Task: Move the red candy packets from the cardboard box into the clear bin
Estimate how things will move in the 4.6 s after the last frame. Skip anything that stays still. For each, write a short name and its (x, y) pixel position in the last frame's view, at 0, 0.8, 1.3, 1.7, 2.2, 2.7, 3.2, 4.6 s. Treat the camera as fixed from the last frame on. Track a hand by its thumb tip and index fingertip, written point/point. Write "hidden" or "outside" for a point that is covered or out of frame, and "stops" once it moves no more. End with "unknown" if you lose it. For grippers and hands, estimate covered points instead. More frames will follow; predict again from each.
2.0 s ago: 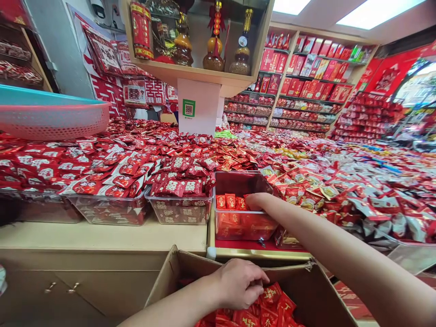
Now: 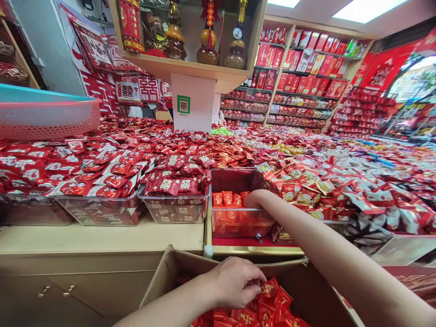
small stack of red candy packets: hidden hidden hidden hidden hidden hidden (252, 260) (259, 190)
left hand: (260, 291)/(269, 285) (260, 292)/(270, 285) (259, 293)/(269, 286) (261, 300)/(270, 295) unknown
right hand: (254, 223)/(257, 219) (229, 221)/(232, 222) (228, 223)/(225, 224) (223, 201)/(226, 205) (229, 314)/(240, 310) (242, 308)/(240, 303) (262, 244)/(251, 253) (261, 196)/(260, 193)

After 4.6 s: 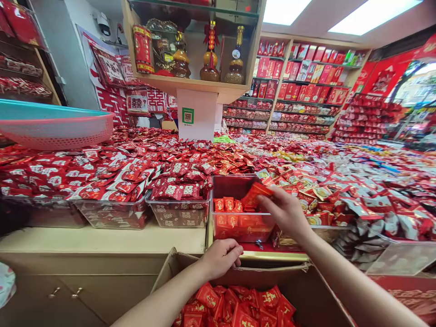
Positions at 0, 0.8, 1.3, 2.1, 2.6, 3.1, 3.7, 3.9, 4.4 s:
red candy packets with gold lettering: hidden hidden hidden hidden hidden hidden (249, 294) (262, 267) (256, 256)
left hand: (242, 248)/(242, 259) (243, 254)/(243, 259) (243, 257)/(244, 258) (242, 257)/(242, 258) (242, 256)/(243, 258) (242, 257)/(243, 260) (249, 247)/(256, 247) (269, 273)/(264, 246) (256, 257)/(249, 245)
right hand: (257, 200)/(257, 198) (226, 216)/(221, 209) (224, 214)/(221, 214) (254, 221)/(254, 224) (243, 201)/(238, 202) outside (252, 309)/(244, 280) (262, 281)/(255, 251) (264, 253)/(266, 253)

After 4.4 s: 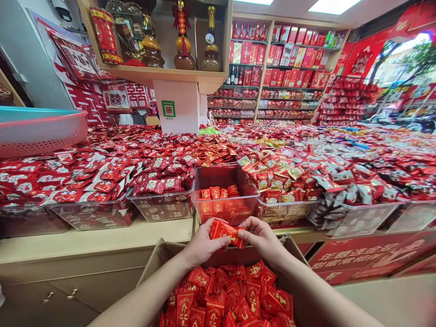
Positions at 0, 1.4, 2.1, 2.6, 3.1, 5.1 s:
red candy packets with gold lettering: (233, 236) (231, 253) (232, 232) (207, 185) hidden hidden
red candy packets with gold lettering: (219, 230) (219, 232) (213, 239) (213, 240) (214, 239) (208, 241)
left hand: (232, 237)/(227, 228) (231, 243)/(225, 227) (215, 219)/(220, 231) (215, 222)/(218, 233) (218, 222)/(219, 233) (197, 215)/(220, 231)
right hand: (239, 232)/(243, 233) (231, 243)/(238, 243) (236, 234)/(236, 228) (209, 184)/(211, 184) (206, 196)/(207, 196) unknown

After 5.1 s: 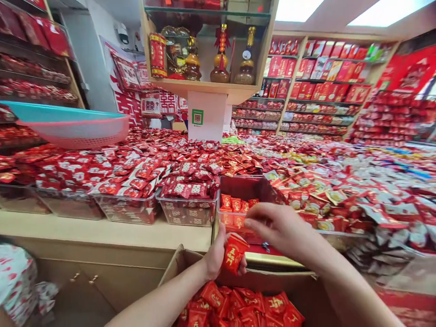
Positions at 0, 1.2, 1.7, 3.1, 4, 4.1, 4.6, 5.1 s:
red candy packets with gold lettering: (234, 253) (258, 268) (257, 291) hidden hidden hidden hidden hidden
left hand: (223, 223)/(246, 245) (264, 284)/(265, 270) (258, 318)/(250, 302) (249, 322)/(253, 297) stops

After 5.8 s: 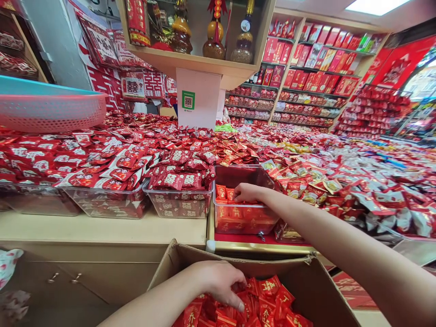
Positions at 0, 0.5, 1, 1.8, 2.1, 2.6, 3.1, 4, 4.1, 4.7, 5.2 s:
small bunch of red candy packets: hidden hidden hidden (252, 249) (251, 246) (259, 240) (234, 182) (241, 192) hidden hidden hidden
left hand: (245, 319)/(248, 287) (232, 326)/(233, 298) (247, 324)/(245, 322) (263, 258)/(253, 251) (261, 254)/(252, 245) (255, 257)/(250, 247) (245, 253)/(244, 248) (246, 256)/(247, 250) stops
right hand: (237, 202)/(234, 202) (237, 197)/(235, 197) (252, 237)/(241, 237) (268, 256)/(265, 261) (266, 256)/(267, 262) (272, 252)/(267, 253) (238, 184)/(239, 186) (244, 193)/(245, 193) (240, 193)/(242, 191) (242, 199)/(243, 198) (239, 204)/(237, 189)

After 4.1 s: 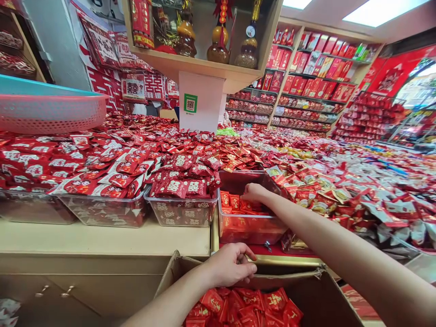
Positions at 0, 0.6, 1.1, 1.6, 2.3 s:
right hand: (245, 200)/(247, 197) (248, 207)/(249, 206) (244, 212)/(241, 195) (247, 212)/(244, 198) (242, 208)/(248, 201)

